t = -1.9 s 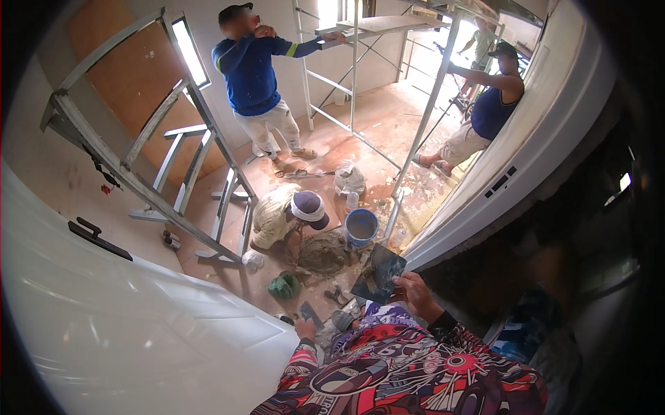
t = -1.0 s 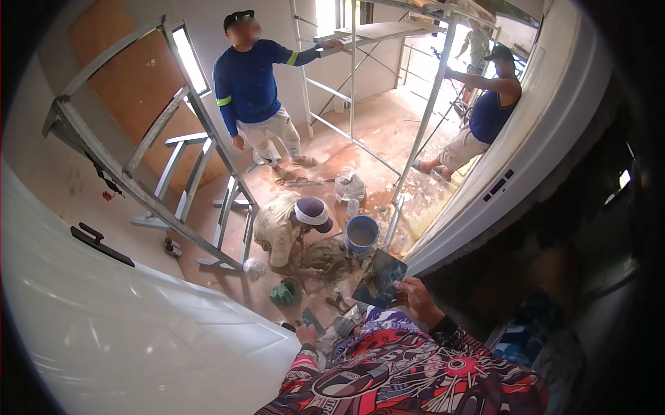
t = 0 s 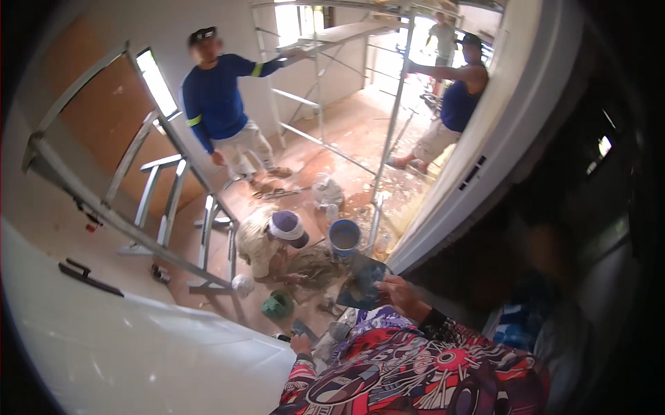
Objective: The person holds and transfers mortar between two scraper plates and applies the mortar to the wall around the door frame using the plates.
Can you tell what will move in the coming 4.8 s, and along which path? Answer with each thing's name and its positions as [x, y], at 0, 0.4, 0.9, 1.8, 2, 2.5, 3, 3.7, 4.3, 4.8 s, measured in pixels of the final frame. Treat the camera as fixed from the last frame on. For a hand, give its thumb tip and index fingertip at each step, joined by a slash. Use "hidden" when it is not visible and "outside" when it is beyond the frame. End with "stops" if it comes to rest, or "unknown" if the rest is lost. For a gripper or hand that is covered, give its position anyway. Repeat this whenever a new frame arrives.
dark square metal scraper plate: [362, 282] [358, 280] [356, 281] [301, 175] [289, 176] [347, 255] [341, 246] [337, 281] [322, 332] [311, 333]
bluish square metal scraper plate: [304, 331] [304, 333] [304, 331] [93, 260] [116, 278] [322, 337] [311, 302] [326, 357] [336, 392] [336, 389]
left hand: [303, 334]/[301, 337] [303, 334]/[301, 337] [305, 334]/[303, 338] [118, 290]/[106, 284] [136, 292]/[126, 288] [324, 343]/[322, 341] [317, 309]/[315, 312] [336, 362]/[337, 366] [343, 399]/[339, 398] [344, 396]/[340, 399]
right hand: [377, 282]/[380, 288] [374, 281]/[372, 285] [373, 281]/[370, 284] [340, 149]/[320, 155] [324, 167]/[315, 172] [358, 247]/[356, 252] [354, 235]/[349, 240] [346, 273]/[342, 276] [344, 317]/[335, 321] [337, 323]/[327, 323]

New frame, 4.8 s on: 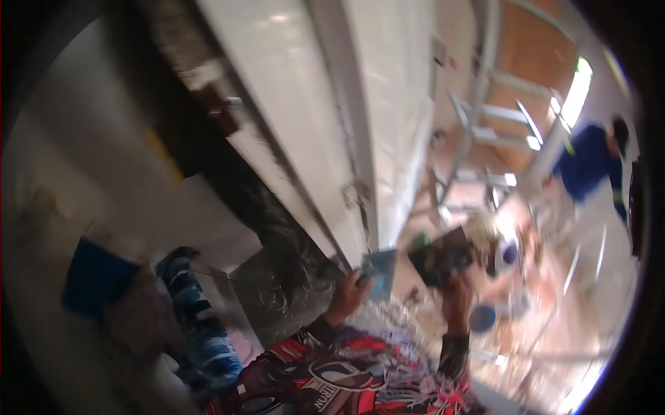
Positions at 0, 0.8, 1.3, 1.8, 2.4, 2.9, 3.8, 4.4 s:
dark square metal scraper plate: [441, 257] [378, 266] [366, 239] [384, 254] [403, 248] [397, 263] [369, 257] [390, 252]
bluish square metal scraper plate: [378, 274] [307, 259] [281, 240] [325, 264] [357, 274] [345, 264] [209, 187] hidden
left hand: [370, 279]/[364, 277] [296, 265]/[297, 258] [271, 257]/[269, 253] [311, 274]/[312, 264] [337, 282]/[347, 269] [332, 260]/[342, 252] [191, 206]/[185, 192] unknown
right hand: [446, 282]/[448, 272] [392, 283]/[388, 274] [376, 268]/[377, 252] [393, 282]/[389, 271] [415, 264]/[411, 267] [411, 272]/[402, 268] [393, 268]/[381, 259] [415, 261]/[403, 252]

